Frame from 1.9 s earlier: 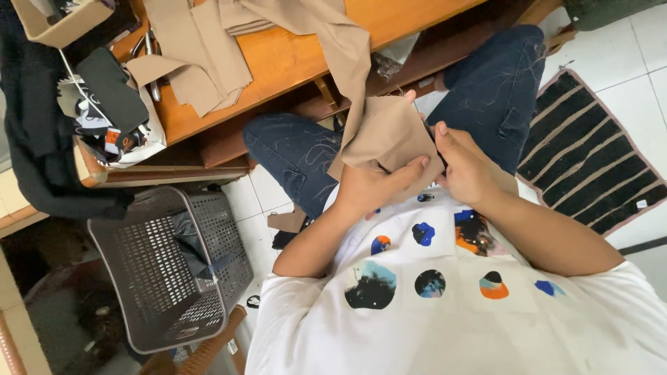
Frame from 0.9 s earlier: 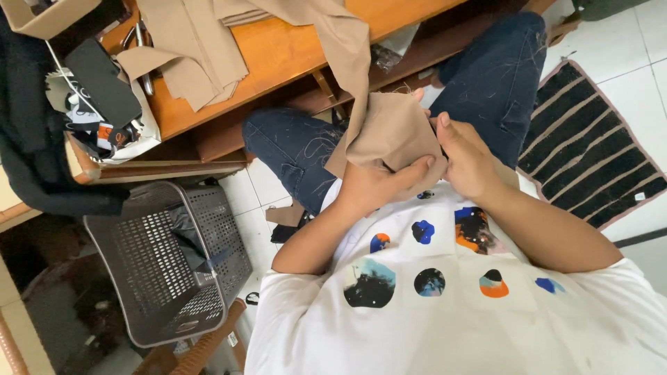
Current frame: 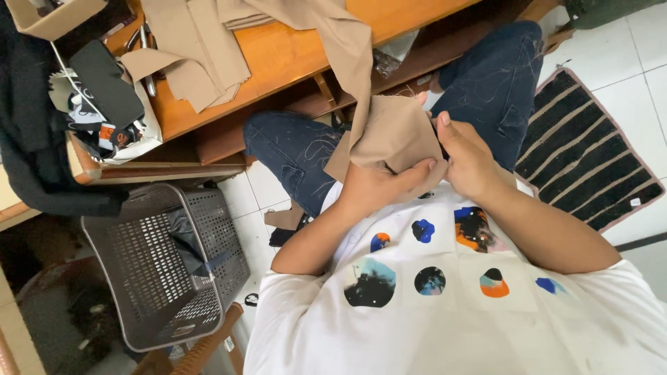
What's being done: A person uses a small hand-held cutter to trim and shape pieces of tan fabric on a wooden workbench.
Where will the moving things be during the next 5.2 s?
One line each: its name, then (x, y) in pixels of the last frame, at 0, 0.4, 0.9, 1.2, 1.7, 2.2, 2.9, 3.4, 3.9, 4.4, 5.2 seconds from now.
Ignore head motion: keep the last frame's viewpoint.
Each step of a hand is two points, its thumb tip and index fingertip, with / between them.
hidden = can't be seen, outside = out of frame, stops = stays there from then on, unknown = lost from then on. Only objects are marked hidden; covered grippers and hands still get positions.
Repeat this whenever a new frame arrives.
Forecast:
long tan fabric strip: (392, 131) (394, 132) (385, 131) (372, 120) (371, 120) (377, 124) (379, 124) (381, 124) (385, 125) (387, 125) (390, 127)
small black thread snips: (436, 127) (436, 126) (456, 147) (446, 152) (426, 141) (431, 155) (435, 157) stops
left hand: (433, 162)/(419, 104) (431, 163)/(419, 112) (396, 158)/(388, 80) (398, 143)/(386, 104) (401, 148)/(375, 126) (409, 143)/(383, 126) (409, 144)/(384, 127) (411, 144)/(386, 124) (413, 150)/(392, 129) (415, 154)/(394, 134) (420, 157)/(400, 136)
right hand: (450, 113)/(428, 158) (452, 111)/(428, 156) (421, 141)/(427, 145) (412, 149)/(417, 157) (436, 136)/(418, 154) (432, 134)/(411, 156) (427, 133)/(406, 154) (430, 132)/(408, 159) (428, 129)/(404, 135) (429, 137)/(413, 149) (424, 137)/(415, 155)

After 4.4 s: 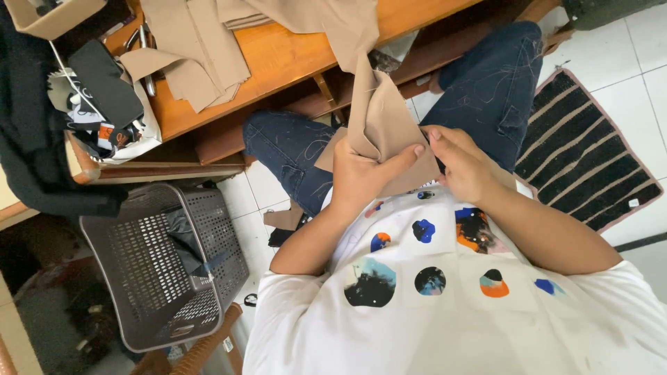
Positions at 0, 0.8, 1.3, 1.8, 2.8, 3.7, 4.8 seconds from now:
long tan fabric strip: (388, 125) (391, 127) (395, 126) (404, 128) (389, 122) (391, 122) (376, 133)
small black thread snips: (438, 158) (439, 158) (464, 113) (536, 73) (438, 148) (434, 139) (479, 143)
left hand: (416, 154)/(395, 134) (421, 157)/(401, 136) (424, 158)/(405, 137) (433, 157)/(391, 134) (437, 151)/(413, 124) (433, 154)/(412, 128) (341, 117)/(289, 43)
right hand: (430, 137)/(414, 149) (425, 137)/(415, 155) (447, 124)/(431, 124) (505, 75)/(481, 73) (439, 122)/(422, 158) (444, 114)/(427, 159) (432, 143)/(435, 146)

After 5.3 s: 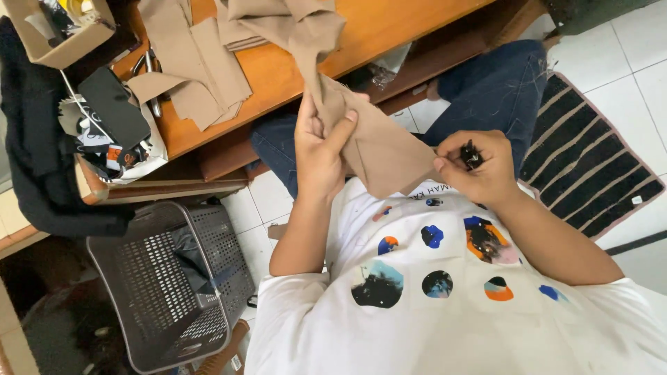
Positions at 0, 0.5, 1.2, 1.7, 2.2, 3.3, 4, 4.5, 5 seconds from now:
long tan fabric strip: (377, 146) (361, 130) (359, 148) (362, 147) (366, 147) (373, 143) stops
small black thread snips: (470, 156) (471, 135) (429, 175) (430, 178) (432, 177) (418, 156) (419, 151) stops
left hand: (358, 114)/(314, 69) (374, 135)/(356, 87) (402, 162)/(352, 102) (407, 163)/(354, 102) (410, 164)/(359, 100) (416, 166)/(368, 100) (422, 166)/(364, 99) stops
right hand: (434, 157)/(436, 159) (441, 132)/(434, 123) (428, 156)/(430, 187) (427, 157)/(422, 188) (428, 153)/(421, 186) (434, 149)/(427, 183) (432, 150)/(424, 166) (433, 151)/(426, 161) (434, 147)/(428, 161)

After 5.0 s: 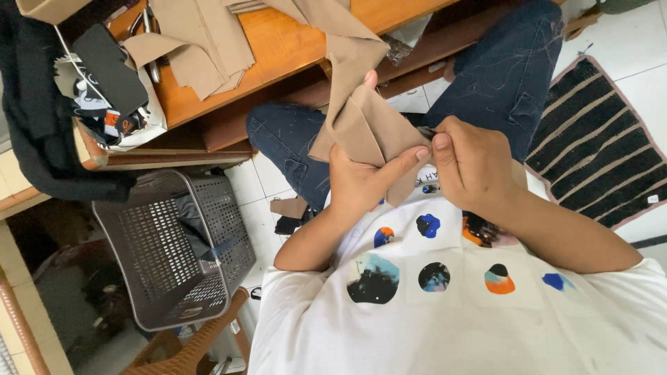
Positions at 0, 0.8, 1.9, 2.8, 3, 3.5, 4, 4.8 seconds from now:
left hand: (426, 153)/(363, 75) (427, 150)/(369, 77) (430, 150)/(374, 80) (430, 151)/(370, 79) (430, 152)/(373, 80) (434, 153)/(379, 81) (435, 153)/(381, 81) (433, 154)/(388, 85)

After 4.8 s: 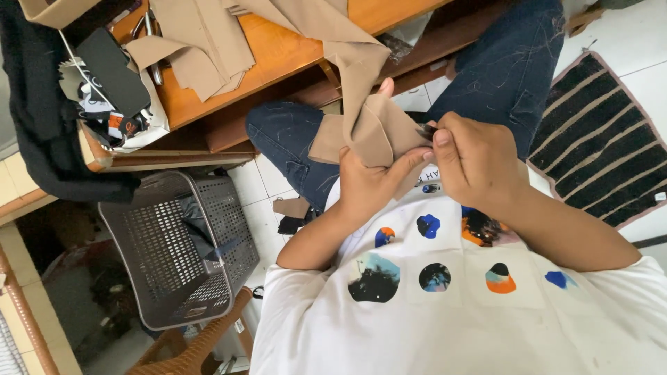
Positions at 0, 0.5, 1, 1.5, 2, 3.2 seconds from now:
small black thread snips: (427, 131) (430, 123) (429, 139) (436, 151) (471, 117) (475, 107)
left hand: (430, 152)/(384, 85) (432, 149)/(388, 85) (409, 132)/(400, 102) (407, 131)/(394, 99) (423, 145)/(407, 94) (422, 153)/(386, 71)
right hand: (444, 128)/(439, 152) (448, 122)/(439, 151) (438, 122)/(435, 162) (438, 122)/(430, 159) (442, 124)/(430, 118) (440, 108)/(434, 114)

